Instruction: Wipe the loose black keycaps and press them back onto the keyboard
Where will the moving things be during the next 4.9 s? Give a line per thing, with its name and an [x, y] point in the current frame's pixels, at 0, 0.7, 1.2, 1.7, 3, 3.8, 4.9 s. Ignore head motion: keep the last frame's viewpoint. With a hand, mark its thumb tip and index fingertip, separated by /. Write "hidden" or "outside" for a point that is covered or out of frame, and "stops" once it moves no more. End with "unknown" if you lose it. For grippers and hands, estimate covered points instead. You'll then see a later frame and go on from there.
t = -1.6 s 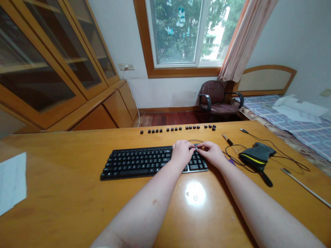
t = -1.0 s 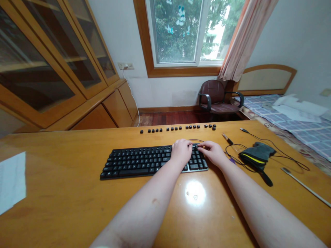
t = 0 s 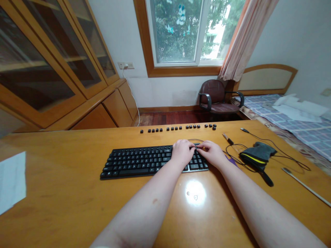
purple cloth: [233, 161] [233, 161] [210, 149] [230, 162] [209, 170] [207, 175] [204, 172]
black keycap: [214, 129] [214, 129] [214, 129] [214, 129] [208, 155] [203, 167] [201, 165]
left hand: [195, 147]/[195, 147] [195, 146]/[194, 145] [237, 208]/[229, 208] [230, 208]/[226, 211] [200, 169]/[204, 174] [201, 169]/[204, 176] [200, 164]/[204, 165]
right hand: [198, 149]/[196, 148] [206, 142]/[205, 144] [210, 148]/[212, 149] [217, 135]/[220, 142] [209, 157]/[208, 151] [210, 165]/[206, 162] [201, 167]/[198, 160]

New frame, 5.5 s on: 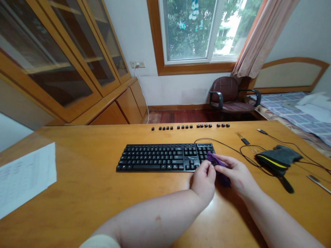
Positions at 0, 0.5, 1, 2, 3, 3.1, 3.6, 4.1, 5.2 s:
purple cloth: [220, 171] [219, 172] [217, 175] [221, 179] [221, 180] [221, 180] [221, 185] [224, 184] [230, 174]
black keycap: [214, 163] [210, 163] [211, 163] [211, 162] hidden hidden hidden [211, 166] [213, 147]
left hand: [212, 165]/[214, 172] [209, 163]/[213, 164] [209, 164]/[211, 161] [211, 164]/[214, 172] [210, 162]/[211, 170] [209, 161]/[212, 170] [210, 161]/[210, 171] [213, 165]/[209, 173] [210, 164]/[212, 170]
right hand: [215, 167]/[213, 155] [218, 161]/[213, 157] [213, 166]/[211, 165] [214, 164]/[211, 165] [213, 169]/[208, 159] [213, 169]/[208, 159] [213, 169]/[208, 163] [221, 162]/[216, 160] [215, 148]/[213, 145]

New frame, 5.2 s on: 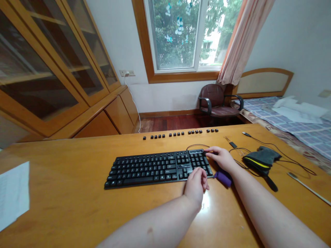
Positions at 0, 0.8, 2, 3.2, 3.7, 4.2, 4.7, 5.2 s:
black keyboard: [159, 168] [159, 168] [173, 166] [178, 165] stops
purple cloth: [223, 178] [221, 181] [228, 180] [233, 152] [226, 164] [227, 163] [213, 169] [214, 172]
black keycap: [205, 152] [203, 153] [212, 151] hidden hidden hidden hidden hidden
black keycap: [216, 130] [216, 130] [216, 130] [218, 127] [214, 138] [208, 151] [201, 169] [200, 169]
left hand: [203, 171]/[205, 176] [204, 171]/[205, 177] [219, 190]/[224, 183] [211, 179]/[215, 179] [196, 164]/[201, 169] [198, 164]/[202, 168] [201, 165]/[201, 173] [201, 165]/[200, 172]
right hand: [207, 154]/[205, 151] [203, 154]/[203, 154] [213, 152]/[213, 152] [218, 126]/[218, 126] [202, 171]/[197, 167] [204, 170]/[198, 166] [214, 161]/[210, 156] [211, 161]/[211, 154]

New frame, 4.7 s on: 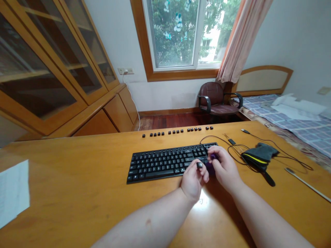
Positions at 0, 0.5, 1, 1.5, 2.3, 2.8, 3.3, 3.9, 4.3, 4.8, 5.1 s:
purple cloth: [212, 165] [212, 168] [224, 160] [225, 159] [214, 165] [225, 162] [227, 164] [227, 164] [226, 164] [227, 173] [227, 172]
left hand: [200, 162]/[199, 169] [200, 161]/[199, 168] [201, 163]/[202, 169] [199, 163]/[200, 168] [201, 163]/[204, 164] [200, 162]/[203, 162] [200, 164]/[202, 160] [202, 164]/[202, 162] [200, 163]/[201, 162] [198, 164]/[200, 161] [197, 164]/[200, 164]
right hand: [213, 157]/[208, 152] [210, 157]/[210, 151] [205, 168]/[202, 169] [203, 169]/[199, 170] [200, 171]/[196, 163] [201, 169]/[196, 162] [200, 168]/[196, 160] [202, 165]/[198, 159] [203, 164]/[198, 161] [198, 163]/[196, 159] [199, 164]/[198, 161]

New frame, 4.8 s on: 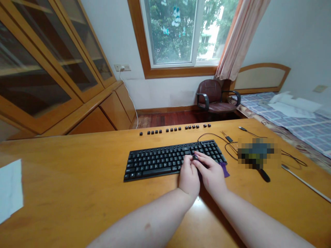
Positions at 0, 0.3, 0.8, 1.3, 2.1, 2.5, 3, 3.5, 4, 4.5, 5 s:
purple cloth: [224, 169] [224, 169] [224, 169] [224, 169] [215, 160] [220, 164] [220, 165] [219, 164] [219, 163] [223, 150] [222, 149]
black keycap: [194, 157] [195, 157] [195, 159] [195, 164] [198, 138] [199, 143] [198, 143] [198, 143] hidden hidden hidden
left hand: [196, 162]/[198, 158] [194, 162]/[197, 161] [194, 163]/[198, 161] [194, 162]/[198, 161] [192, 159]/[195, 164] stops
right hand: [195, 161]/[193, 156] [196, 161]/[195, 159] [195, 162]/[197, 160] [197, 167]/[193, 161] [200, 140]/[198, 138] [200, 142]/[198, 141] [198, 143]/[197, 142] [198, 142]/[197, 143] [202, 137]/[201, 136] [211, 126]/[212, 120] [213, 127]/[214, 128]

